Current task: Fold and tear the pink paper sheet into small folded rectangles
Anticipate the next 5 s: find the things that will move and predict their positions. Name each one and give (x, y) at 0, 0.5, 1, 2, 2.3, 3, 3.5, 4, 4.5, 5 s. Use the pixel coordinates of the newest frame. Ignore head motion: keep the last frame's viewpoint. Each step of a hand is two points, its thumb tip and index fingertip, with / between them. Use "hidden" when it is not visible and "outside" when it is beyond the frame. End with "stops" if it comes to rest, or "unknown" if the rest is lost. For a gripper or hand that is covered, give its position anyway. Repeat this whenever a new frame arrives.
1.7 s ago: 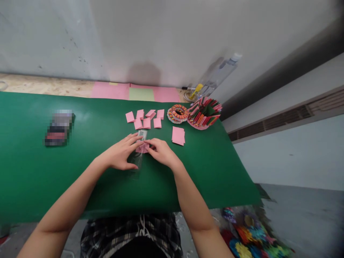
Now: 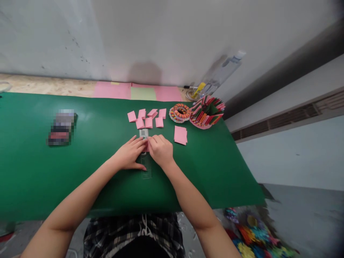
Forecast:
left hand: (147, 171)/(148, 144) (147, 169)/(147, 146) (146, 169)/(148, 144) (145, 168)/(148, 144) (145, 168)/(147, 145) (141, 156)/(148, 147) (143, 141)/(141, 137) (141, 140)/(139, 139) (144, 142)/(143, 140) (145, 145)/(145, 136)
right hand: (149, 141)/(148, 139) (146, 143)/(146, 145) (151, 141)/(153, 144) (150, 144)/(151, 145) (147, 149)/(146, 149) (146, 143)/(145, 141) (146, 142)/(147, 136) (147, 143)/(146, 139) (147, 143)/(146, 138) (146, 143)/(145, 141)

